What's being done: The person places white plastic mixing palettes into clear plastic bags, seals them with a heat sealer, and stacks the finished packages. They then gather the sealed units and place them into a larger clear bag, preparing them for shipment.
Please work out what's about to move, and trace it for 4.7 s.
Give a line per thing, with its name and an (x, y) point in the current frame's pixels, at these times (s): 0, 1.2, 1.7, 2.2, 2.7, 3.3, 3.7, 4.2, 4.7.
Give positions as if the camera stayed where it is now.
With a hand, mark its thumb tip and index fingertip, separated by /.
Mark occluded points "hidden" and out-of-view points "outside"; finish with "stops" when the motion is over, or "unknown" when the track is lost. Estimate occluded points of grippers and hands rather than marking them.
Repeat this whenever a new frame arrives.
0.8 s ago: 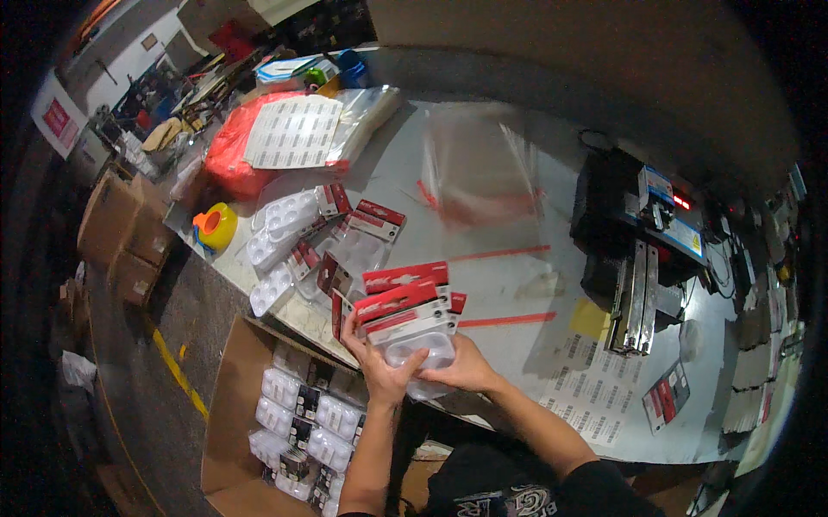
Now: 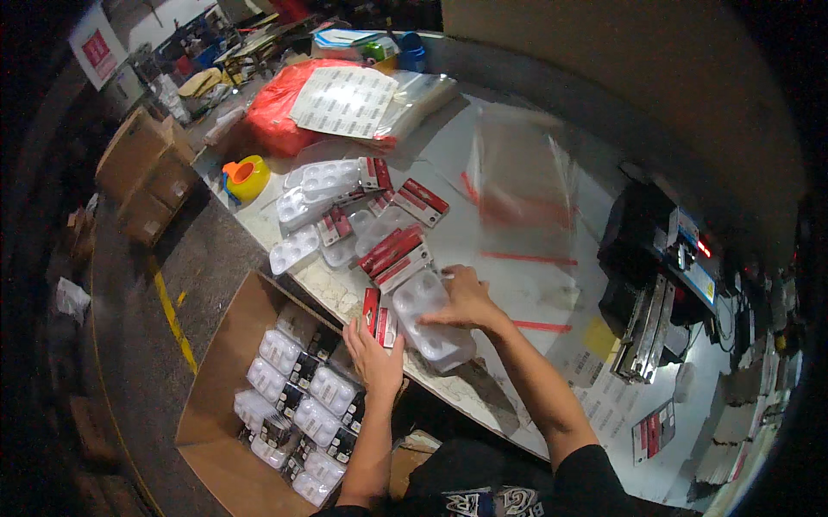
stack of packaged palettes with red header cards: (419, 297) (486, 323) (492, 329) (501, 325) (507, 324) (510, 325) (489, 315) (471, 311) (470, 313)
stack of packaged palettes with red header cards: (331, 185) (334, 181) (326, 179) (344, 185) (323, 172) (331, 190) (295, 166) (332, 253) (402, 221)
left hand: (394, 336)/(361, 316) (332, 190)/(320, 165) (327, 188)/(305, 170) (338, 212)/(333, 167) (320, 199)/(317, 169) (318, 226)/(300, 194) (304, 208)/(291, 188) (314, 288)/(303, 252) (390, 258)/(357, 220)
right hand: (420, 330)/(436, 287) (457, 369)/(475, 333) (459, 373)/(473, 350) (464, 376)/(481, 350) (469, 374)/(498, 349) (472, 379)/(497, 355) (458, 365)/(480, 340) (444, 364)/(463, 334) (444, 361)/(461, 333)

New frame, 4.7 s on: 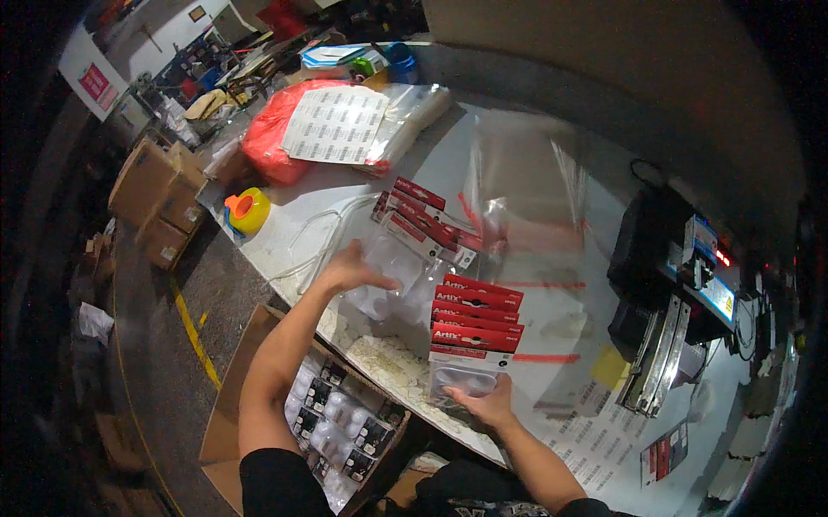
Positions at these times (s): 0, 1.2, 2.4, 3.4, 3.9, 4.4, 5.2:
stack of packaged palettes with red header cards: (472, 343) (461, 355) (436, 387) (415, 355) (404, 352) (342, 333) (419, 357)
stack of packaged palettes with red header cards: (399, 252) (403, 301) (436, 338) (415, 294) (401, 292) (333, 272) (414, 305)
left hand: (390, 288)/(357, 248) (433, 381)/(424, 343) (438, 430)/(445, 385) unknown
right hand: (445, 392)/(465, 362) (455, 407)/(471, 347) (456, 446)/(480, 334) (443, 423)/(451, 326) (437, 408)/(447, 324) (379, 401)/(377, 313) (425, 428)/(469, 336)

